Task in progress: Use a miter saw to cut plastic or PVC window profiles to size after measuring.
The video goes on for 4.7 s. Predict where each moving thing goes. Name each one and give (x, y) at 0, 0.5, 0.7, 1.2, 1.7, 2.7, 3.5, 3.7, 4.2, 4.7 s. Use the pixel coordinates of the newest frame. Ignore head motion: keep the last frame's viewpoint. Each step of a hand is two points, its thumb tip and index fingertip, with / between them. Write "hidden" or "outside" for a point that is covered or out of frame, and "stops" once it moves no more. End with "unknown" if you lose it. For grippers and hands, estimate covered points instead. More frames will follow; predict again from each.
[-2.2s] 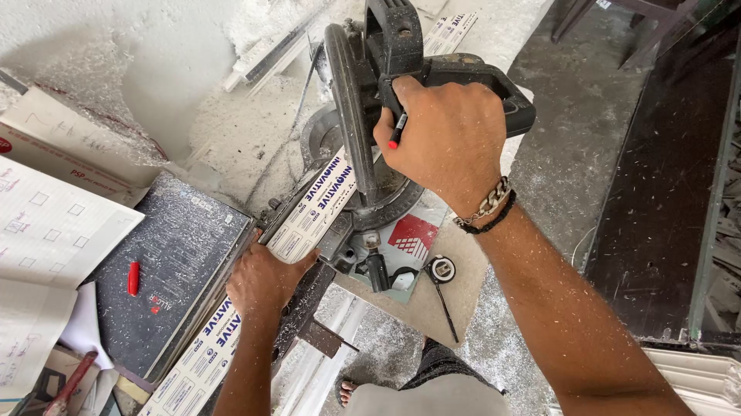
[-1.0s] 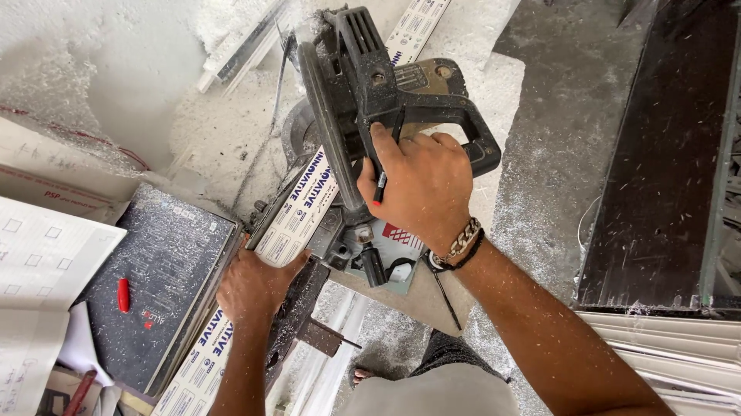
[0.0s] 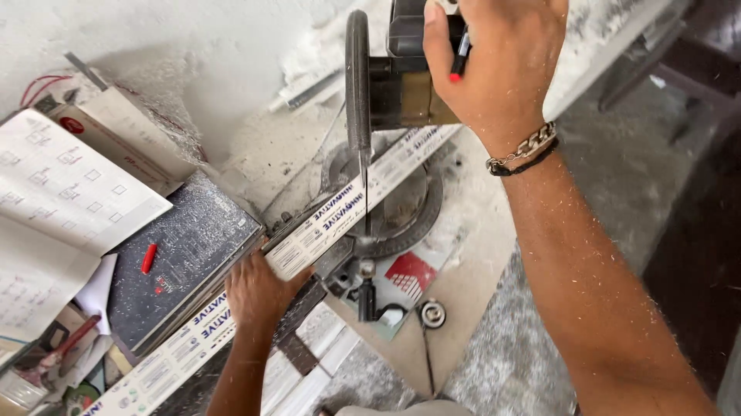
miter saw: (394, 104) (410, 73) (421, 67) (466, 57) (471, 72) (365, 127) (358, 110) (345, 105) (362, 101) (350, 111)
long white PVC profile: (226, 318) (651, 111) (651, 111) (651, 111) (651, 111) outside (34, 394) (39, 335) (56, 207) (82, 185)
short mitered PVC profile: (415, 150) (458, 118) (490, 92) (486, 168) (545, 187) (478, 216) stops
black marker with red end: (462, 52) (448, 35) (433, 40) (432, 47) (443, 111) (434, 62) (429, 62) (405, 60) (434, 81) (413, 104)
left hand: (309, 271)/(255, 255) (414, 184)/(404, 156) (427, 148)/(414, 131) (457, 175)/(440, 161) (522, 234)/(490, 204) (222, 373)/(192, 329) (247, 312)/(271, 283) (271, 275)/(288, 251) (305, 243)/(322, 212) (310, 241)/(324, 211)
right hand: (448, 15)/outside (421, 6)/outside (408, 20)/(427, 3) (415, 52)/(429, 35) (422, 85)/(434, 61) (414, 55)/(422, 63) (416, 51)/(432, 53) (358, 46)/(396, 49) (397, 92)/(410, 73) (381, 103)/(396, 81)

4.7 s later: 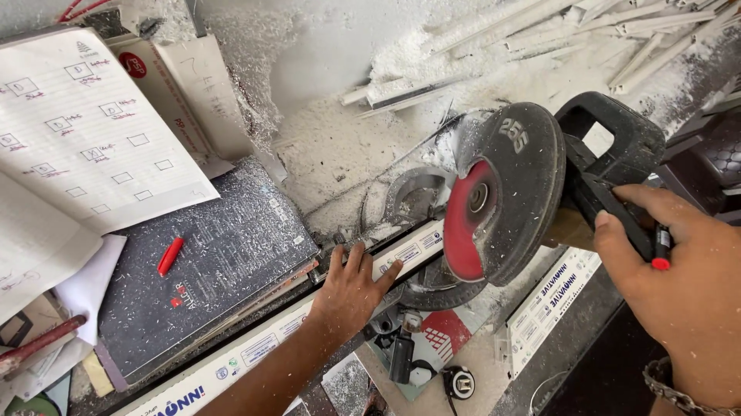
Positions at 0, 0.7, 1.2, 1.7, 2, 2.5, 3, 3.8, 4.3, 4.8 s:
miter saw: (533, 196) (519, 205) (511, 208) (509, 211) (507, 212) (503, 223) (498, 228) (495, 230) (490, 232) (530, 143)
long white PVC profile: (284, 329) (291, 350) (292, 339) (290, 335) (286, 338) (285, 333) (284, 334) (284, 332) (283, 331) outside
black marker with red end: (661, 243) (630, 269) (617, 279) (600, 288) (580, 306) (556, 324) (544, 334) (537, 338) (518, 344) outside
right hand: (603, 217)/(630, 195) (583, 237)/(613, 220) (577, 243)/(606, 227) (564, 255)/(588, 242) (553, 268)/(576, 250) (536, 283)/(559, 265) (525, 298)/(547, 276) (518, 300)/(539, 280) (503, 306)/(525, 286) outside

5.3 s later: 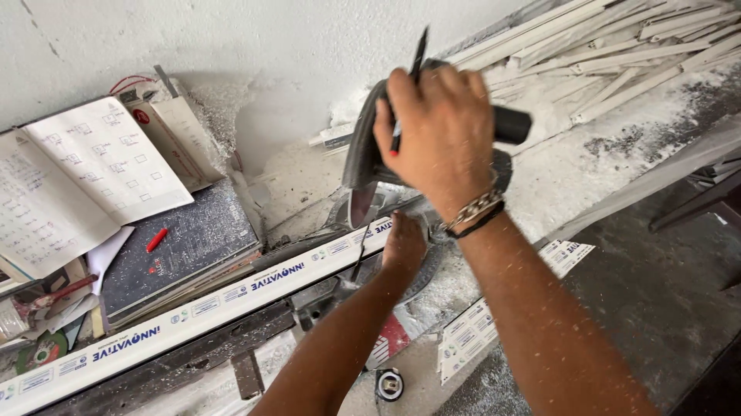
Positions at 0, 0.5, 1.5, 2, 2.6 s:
miter saw: (394, 162) (401, 160) (392, 198) (413, 194) (413, 194)
long white PVC profile: (191, 314) (191, 314) (191, 314) outside (26, 396)
small PVC offcut: (384, 231) (476, 247) hidden hidden hidden
black marker with red end: (408, 98) (397, 123) (373, 178) (389, 407) (400, 384)
left hand: (410, 243)/(411, 217) (492, 239)/(488, 234) (225, 409)/(233, 396) (126, 367)/(127, 333) outside/(43, 385)
right hand: (383, 96)/(405, 88) (453, 190)/(474, 160) (349, 147)/(365, 143) (376, 388)/(388, 375) (376, 385)/(396, 368)

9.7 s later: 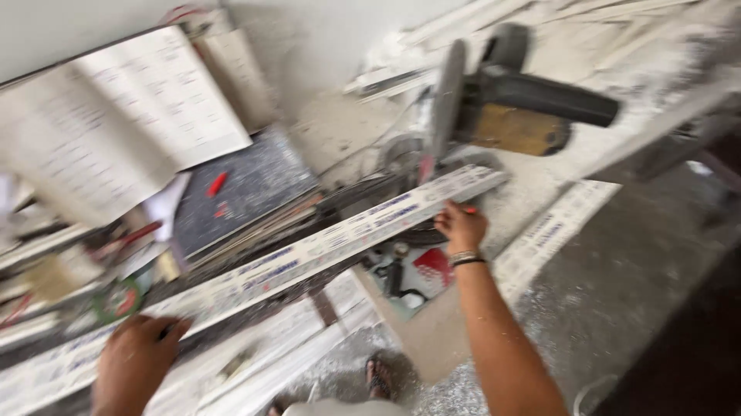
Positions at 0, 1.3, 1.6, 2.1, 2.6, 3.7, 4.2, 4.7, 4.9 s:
black marker with red end: (463, 209) (472, 206) (467, 206) (475, 218) (378, 301) (373, 284) (370, 272) (377, 278) (377, 278)
right hand: (447, 201)/(449, 207) (457, 191)/(458, 200) (452, 192)/(454, 202) (470, 203)/(466, 209) (372, 290)/(363, 278) (345, 278)/(342, 268) (349, 269)/(347, 259) (353, 272)/(350, 265) (354, 272)/(351, 266)

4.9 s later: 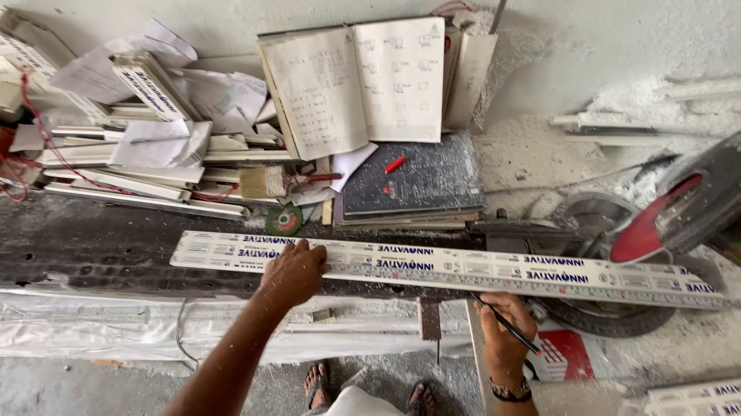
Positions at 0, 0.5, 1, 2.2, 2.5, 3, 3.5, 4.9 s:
tape measure: (307, 266) (306, 262) (320, 261) (309, 266) (308, 266) (310, 265) (311, 265) (302, 362)
black marker with red end: (507, 325) (500, 321) hidden (465, 313) (459, 307) (459, 309) (463, 313) (324, 358)
left hand: (327, 266)/(321, 262) (326, 267)/(320, 261) (337, 273)/(333, 256) (326, 269)/(320, 263) (326, 268)/(320, 263) (327, 266)/(322, 261) (328, 266)/(320, 262) (289, 335)/(304, 341)
right hand: (483, 304)/(484, 296) (470, 298)/(469, 291) (298, 272)/(294, 267) (444, 295)/(446, 288) (441, 293)/(443, 287) (442, 291)/(444, 286) (443, 293)/(444, 290) (308, 357)/(314, 338)

